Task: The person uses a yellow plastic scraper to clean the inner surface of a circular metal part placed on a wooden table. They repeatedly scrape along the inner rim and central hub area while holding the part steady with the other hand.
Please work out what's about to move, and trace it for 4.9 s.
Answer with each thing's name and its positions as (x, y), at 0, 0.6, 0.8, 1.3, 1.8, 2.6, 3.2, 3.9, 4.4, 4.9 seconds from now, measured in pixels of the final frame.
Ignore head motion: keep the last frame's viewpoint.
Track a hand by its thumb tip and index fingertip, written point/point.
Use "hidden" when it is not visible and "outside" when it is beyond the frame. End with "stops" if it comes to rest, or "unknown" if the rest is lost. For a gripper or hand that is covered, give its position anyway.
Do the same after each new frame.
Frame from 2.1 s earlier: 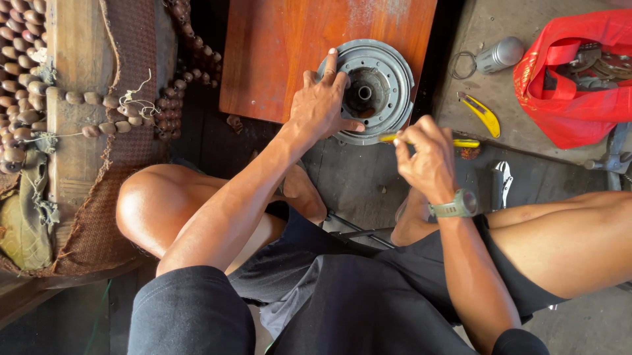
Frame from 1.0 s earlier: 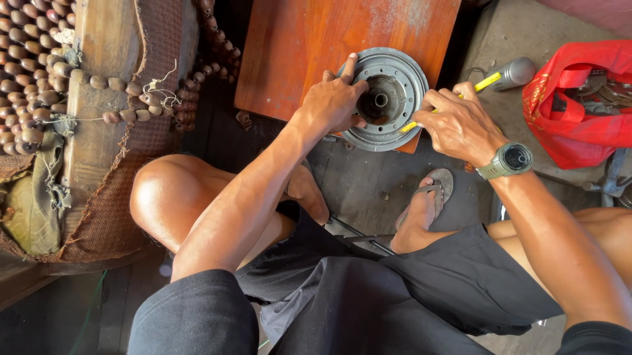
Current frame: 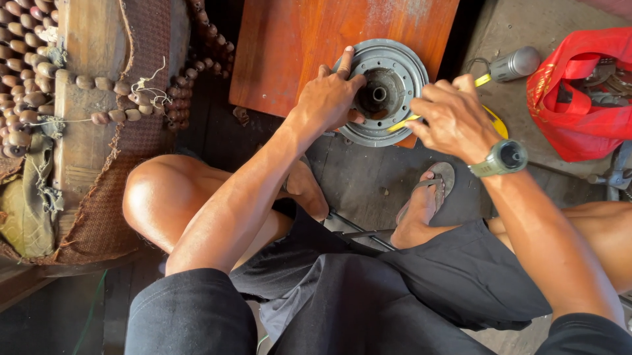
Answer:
thin yellow plastic scraper: (439, 104) (431, 123) (437, 122) (429, 125) (420, 130) (425, 134) (432, 130) (420, 132) (423, 132) (429, 133)
left hand: (360, 122)/(361, 82) (361, 121)/(362, 81) (362, 121)/(361, 82) (362, 122)/(362, 81) (362, 122)/(360, 83) (354, 104)/(367, 76) (353, 105)/(371, 69) (354, 106)/(371, 70) (354, 106)/(370, 69) (355, 106)/(367, 59)
right hand: (408, 124)/(423, 118) (400, 130)/(416, 129) (402, 129)/(421, 130) (396, 133)/(414, 131) (389, 134)/(407, 132) (391, 137)/(409, 134) (398, 135)/(420, 132) (387, 135)/(408, 133) (387, 135)/(410, 134) (393, 136)/(414, 134)

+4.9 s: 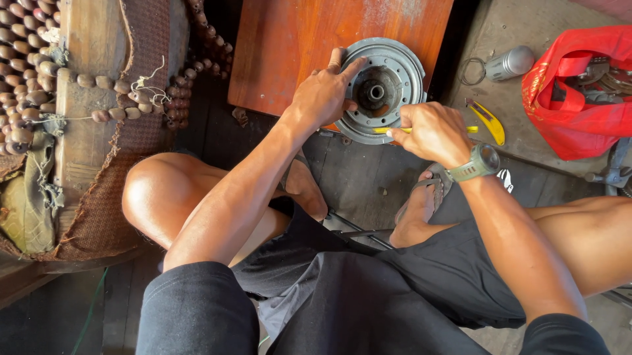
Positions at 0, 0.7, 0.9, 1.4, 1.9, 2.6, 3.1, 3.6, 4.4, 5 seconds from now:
thin yellow plastic scraper: (426, 130) (429, 125) (431, 124) (420, 124) (420, 125) (419, 125) (407, 126) (418, 116) (430, 117) (428, 120)
left hand: (352, 104)/(363, 58) (363, 106)/(357, 51) (363, 106)/(359, 46) (365, 109)/(344, 43) (363, 108)/(341, 44) (364, 108)/(339, 45) (362, 113)/(338, 50) (368, 118)/(336, 51) (372, 116)/(335, 48) (366, 112)/(335, 49)
right hand: (390, 133)/(411, 131) (401, 132)/(416, 128) (407, 130)/(427, 122) (399, 127)/(421, 125) (397, 128)/(420, 126) (397, 128)/(418, 124) (391, 129)/(408, 128) (395, 129)/(411, 117) (403, 124)/(425, 118) (401, 127)/(422, 122)

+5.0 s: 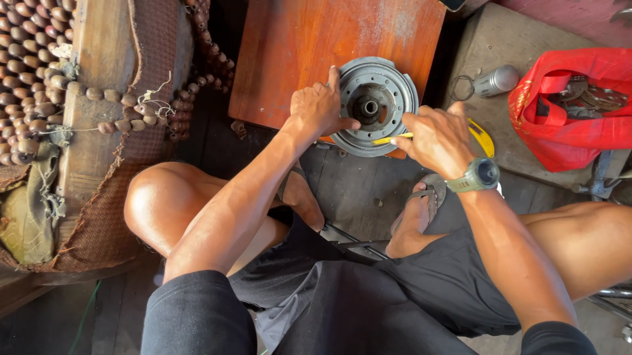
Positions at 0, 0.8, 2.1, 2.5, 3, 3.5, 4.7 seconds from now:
right hand: (395, 140)/(416, 135) (398, 138)/(419, 134) (391, 141)/(411, 135) (400, 139)/(420, 133) (408, 141)/(424, 128) (393, 137)/(417, 130) (397, 138)/(426, 132)

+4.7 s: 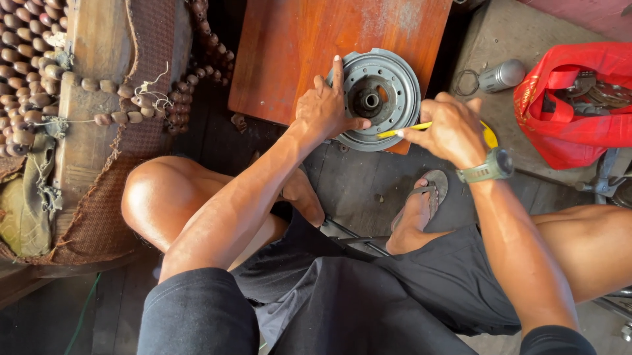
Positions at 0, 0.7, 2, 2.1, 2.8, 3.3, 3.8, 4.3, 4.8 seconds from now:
thin yellow plastic scraper: (428, 125) (419, 127) (419, 125) (427, 120) (409, 126) (412, 126) (419, 123) stops
left hand: (372, 123)/(335, 54) (369, 127)/(350, 54) (368, 127)/(351, 55) (368, 127)/(352, 58) (368, 128)/(347, 57) (366, 127)/(343, 60) (365, 125)/(341, 61) (362, 102)/(339, 40) (357, 115)/(348, 50)
right hand: (399, 134)/(428, 128) (391, 137)/(417, 130) (392, 134)/(412, 120) (398, 132)/(417, 119) (384, 136)/(400, 130) (386, 136)/(403, 131) (391, 134)/(407, 129) stops

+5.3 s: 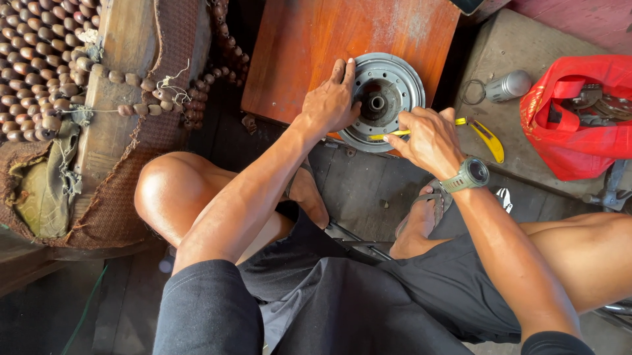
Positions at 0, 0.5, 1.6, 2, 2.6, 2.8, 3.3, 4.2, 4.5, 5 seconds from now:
thin yellow plastic scraper: (418, 129) (415, 130) (431, 126) (425, 131) (428, 129) (409, 138) (409, 138) (408, 136) (429, 132) (432, 129)
left hand: (362, 103)/(348, 60) (368, 121)/(344, 63) (368, 121)/(344, 63) (368, 120)/(344, 63) (368, 121)/(344, 64) (368, 121)/(345, 63) (368, 120)/(343, 64) (370, 121)/(342, 65) (370, 122)/(342, 64) (375, 127)/(339, 63)
right hand: (391, 140)/(407, 135) (389, 139)/(406, 135) (401, 138)/(420, 133) (393, 139)/(412, 136) (399, 138)/(418, 136) (381, 140)/(401, 139) (380, 140)/(402, 139) (378, 140)/(402, 139) (397, 139)/(420, 137) (399, 137)/(420, 134)

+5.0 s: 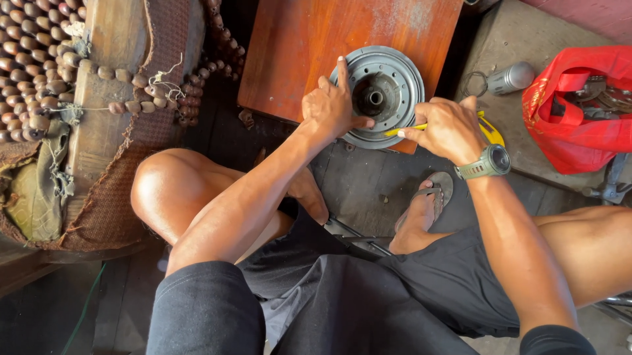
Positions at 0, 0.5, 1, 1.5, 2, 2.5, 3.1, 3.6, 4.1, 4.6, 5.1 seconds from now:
thin yellow plastic scraper: (434, 124) (434, 122) (431, 124) (424, 126) (426, 125) (427, 127) (425, 121) (428, 118) (429, 119) (444, 111) (440, 114)
left hand: (376, 122)/(338, 56) (368, 119)/(355, 50) (370, 119)/(352, 50) (369, 119)/(351, 50) (367, 118)/(353, 50) (371, 119)/(345, 54) (370, 119)/(360, 52) stops
right hand: (401, 133)/(422, 129) (398, 134)/(421, 130) (398, 134)/(420, 130) (393, 135)/(416, 130) (412, 132)/(441, 127) (409, 132)/(440, 129) (411, 129)/(437, 123) (414, 127)/(438, 122) (415, 128)/(428, 124) (414, 121)/(442, 118) (416, 125)/(439, 123)

